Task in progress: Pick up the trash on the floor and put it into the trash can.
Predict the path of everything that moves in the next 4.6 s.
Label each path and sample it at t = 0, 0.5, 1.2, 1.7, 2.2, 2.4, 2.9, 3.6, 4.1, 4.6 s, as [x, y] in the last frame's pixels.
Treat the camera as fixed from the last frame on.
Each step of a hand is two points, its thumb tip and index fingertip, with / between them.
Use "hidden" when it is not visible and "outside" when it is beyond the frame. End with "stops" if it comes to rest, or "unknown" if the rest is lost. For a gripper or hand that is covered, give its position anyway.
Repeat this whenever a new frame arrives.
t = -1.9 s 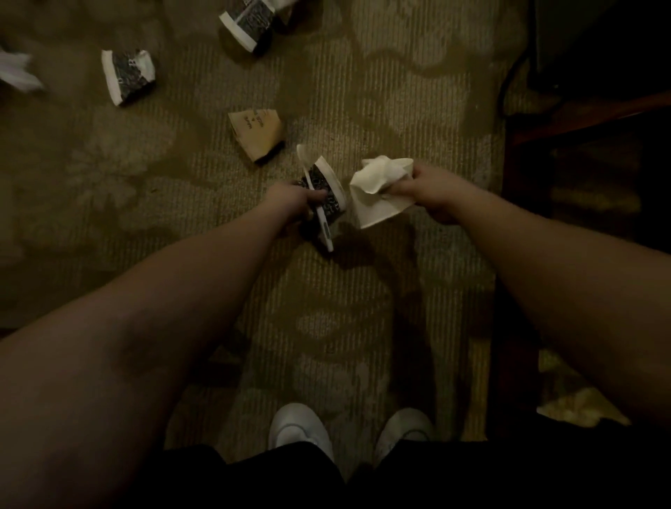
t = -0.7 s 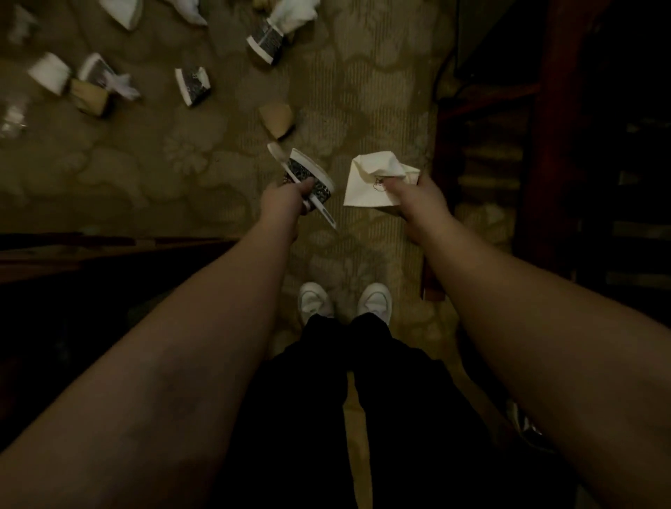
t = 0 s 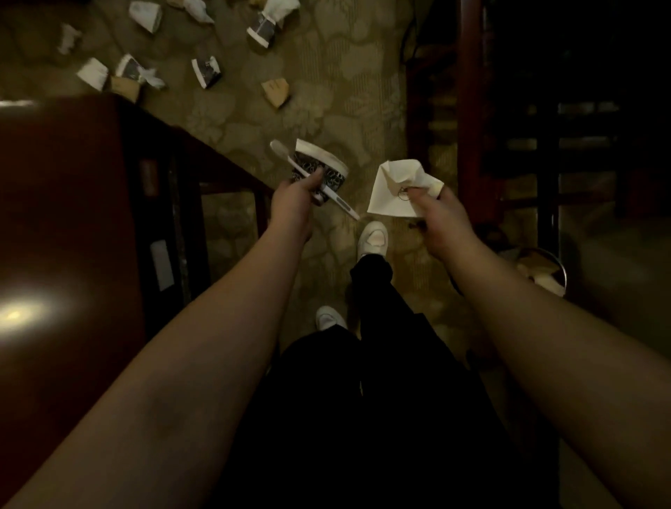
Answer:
white toothbrush: [315, 180] [408, 310] [559, 320] [556, 275] [557, 291] [557, 291] [557, 291] [557, 291] hidden hidden
flattened black patterned paper cup: [320, 168] [430, 315] [591, 327] [567, 292] [559, 298] [559, 298] [559, 298] hidden hidden hidden
flattened white paper cup with tissue: [402, 190] [476, 322] [569, 340] [541, 305] [513, 294] [515, 296] [515, 296] [515, 296] [515, 296] hidden
left hand: [323, 170]/[311, 175] [396, 282]/[383, 275] [537, 299]/[514, 286] [530, 269]/[520, 258] [526, 283]/[513, 256] [533, 275]/[518, 254] [541, 308]/[520, 294] [609, 395]/[550, 353] [284, 179]/[253, 158] outside
right hand: [406, 189]/[414, 180] [487, 329]/[493, 316] [584, 345]/[589, 337] [552, 306]/[560, 300] [517, 297]/[538, 285] [525, 305]/[551, 284] [583, 336]/[586, 317] outside [435, 132]/[422, 72] outside

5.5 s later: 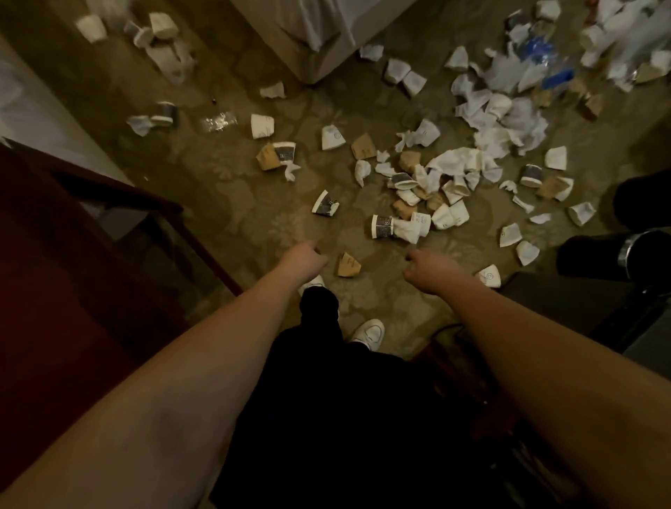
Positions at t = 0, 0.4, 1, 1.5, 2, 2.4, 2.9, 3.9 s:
crushed brown paper cup: [348, 265] [348, 265] [348, 265] [352, 266] [337, 232] [332, 205] [337, 205] [384, 242]
crushed black patterned paper cup: [325, 205] [325, 205] [325, 205] [325, 205] [325, 205] [325, 205] [325, 201] [381, 232]
black patterned paper cup: [383, 227] [383, 227] [383, 227] [376, 228] [375, 235] [378, 241] [393, 234] [419, 262]
crumpled white tissue: [406, 230] [406, 230] [406, 230] [406, 230] [406, 230] [406, 230] [406, 230] [419, 248]
left hand: [327, 258]/[319, 256] [327, 239]/[323, 238] [349, 258]/[347, 251] [346, 261]/[343, 256] [334, 228]/[330, 226] [326, 202]/[320, 200] [333, 204]/[320, 202] [379, 235]/[377, 232]
right hand: [405, 268]/[408, 255] [387, 245]/[390, 238] [386, 237]/[389, 232] [376, 234]/[383, 217] [369, 230]/[375, 223] [377, 237]/[382, 234] [391, 235]/[397, 232] [417, 260]/[418, 258]

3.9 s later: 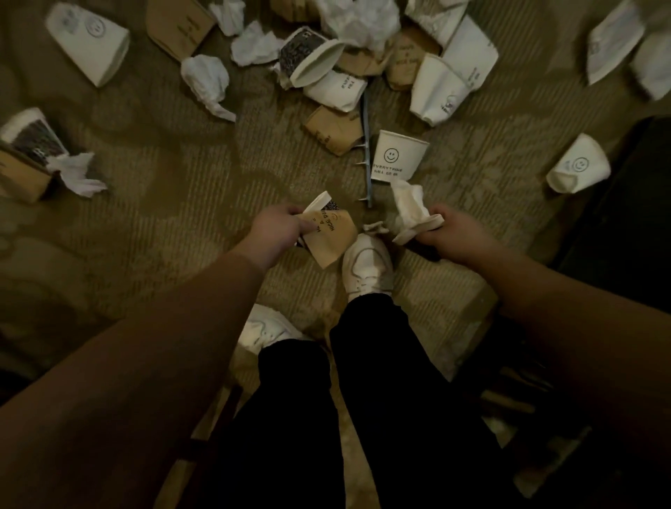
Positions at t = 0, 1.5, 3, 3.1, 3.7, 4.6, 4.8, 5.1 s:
crushed brown paper cup: [329, 235] [372, 257] hidden hidden hidden outside outside outside
crushed black patterned paper cup: [319, 206] [381, 230] hidden hidden hidden outside hidden hidden
black patterned paper cup: [421, 236] [451, 243] hidden hidden outside outside outside outside
crumpled white tissue: [409, 203] [476, 199] hidden hidden hidden outside outside outside
white smiley paper cup: [397, 157] [452, 217] hidden hidden hidden outside outside outside
left hand: [312, 224]/[309, 214] [371, 242]/[367, 223] unknown
right hand: [416, 236]/[417, 227] [453, 226]/[468, 219] unknown

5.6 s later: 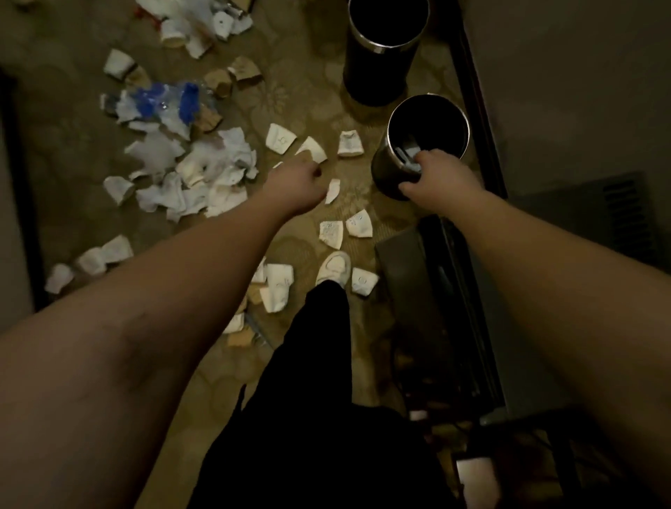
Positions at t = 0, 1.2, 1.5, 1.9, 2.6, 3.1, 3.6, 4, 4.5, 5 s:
flattened brown paper cup: hidden [95, 465] [95, 465] [95, 465] [102, 453] [89, 479] [60, 454] [71, 445] [70, 455] outside
small twisted white tissue: hidden [130, 440] [130, 440] [130, 440] [150, 434] [118, 430] [91, 416] [48, 417] [46, 418] [44, 463]
black patterned paper cup: hidden [111, 433] [111, 433] [111, 433] [111, 433] [111, 433] [87, 428] [44, 428] [46, 430] [45, 475]
white smiley paper cup: hidden [63, 446] [63, 446] [63, 446] [63, 446] [63, 446] [63, 446] [62, 436] [59, 454] [49, 508]
white tissue scrap: hidden [36, 415] [36, 415] [36, 415] [36, 415] [36, 415] [36, 415] [31, 420] [38, 423] [35, 475]
left hand: [326, 186]/[317, 170] outside outside outside [108, 449]/[101, 457] [94, 476]/[92, 478] [66, 455]/[66, 454] [78, 443]/[68, 449] [73, 457]/[67, 457] [66, 508]/outside
right hand: [401, 185]/[416, 156] [19, 508]/[39, 474] outside/[22, 501] [77, 493]/[89, 463] [143, 435]/[146, 428] [109, 433]/[114, 423] [83, 423]/[85, 414] [37, 426]/[32, 416] [40, 431]/[44, 419] [43, 467]/[41, 468]

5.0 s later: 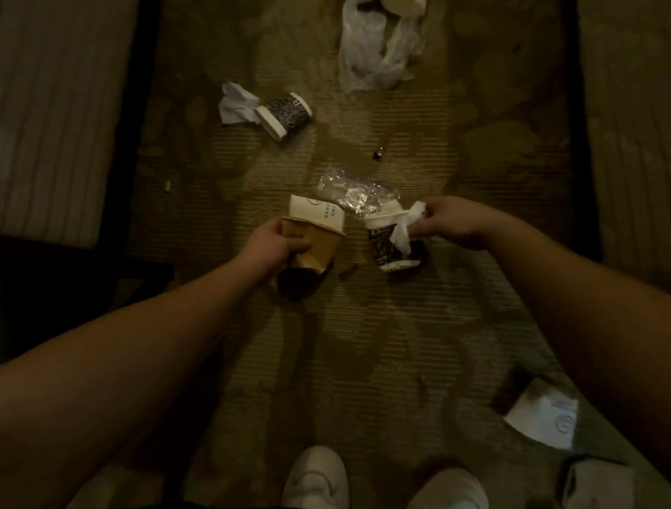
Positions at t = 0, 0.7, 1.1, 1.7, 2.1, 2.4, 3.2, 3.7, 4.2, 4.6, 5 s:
flattened brown paper cup: [310, 248] [268, 224] [214, 144] hidden hidden hidden hidden hidden outside outside outside
small twisted white tissue: [407, 226] [356, 201] [429, 108] hidden hidden hidden hidden hidden outside outside outside
black patterned paper cup: [393, 241] [347, 212] [402, 124] hidden hidden hidden hidden hidden outside outside outside
white smiley paper cup: [317, 213] [266, 190] [210, 80] hidden hidden hidden hidden hidden outside outside outside
clear plastic wrapper: [356, 193] [340, 183] [386, 78] hidden hidden hidden hidden hidden outside outside outside
left hand: [309, 244]/[302, 226] [269, 225]/[259, 209] [219, 138]/[202, 131] unknown
right hand: [407, 233]/[403, 224] [354, 202]/[362, 186] [416, 105]/[433, 102] unknown

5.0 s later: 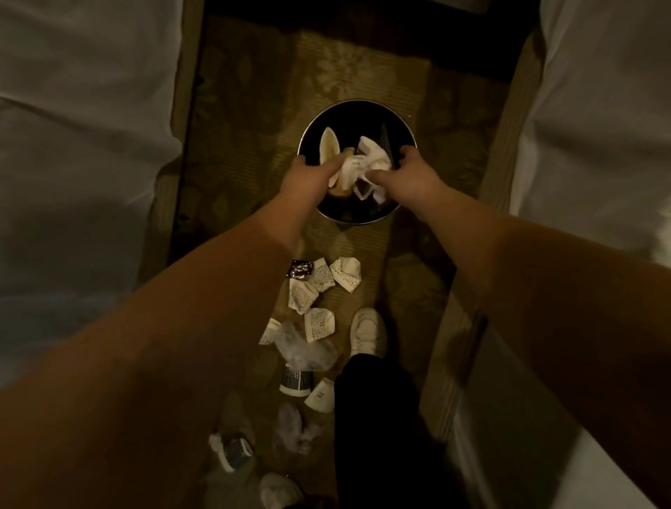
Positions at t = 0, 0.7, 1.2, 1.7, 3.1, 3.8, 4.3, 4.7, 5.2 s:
black patterned paper cup: [369, 178] [310, 280] hidden hidden hidden hidden hidden hidden hidden
white smiley paper cup: [331, 149] [273, 273] hidden hidden hidden hidden hidden hidden hidden
black patterned paper cup: [235, 451] [235, 451] [235, 451] [235, 451] [241, 451] [234, 461] [222, 461] [220, 446] [221, 454]
small dark shiny scrap: hidden hidden hidden hidden [290, 463] [282, 468] [274, 458] [270, 460] hidden
left hand: [350, 148]/[307, 160] [224, 330]/[203, 280] outside outside [241, 459]/[231, 436] [235, 467]/[235, 447] [221, 465]/[218, 447] [220, 449]/[218, 430] [221, 458]/[217, 437]
right hand: [368, 169]/[404, 146] [318, 335]/[339, 291] outside outside [288, 473]/[291, 457] [278, 475]/[280, 458] [269, 462]/[270, 454] [267, 465]/[269, 459] [281, 447]/[280, 441]

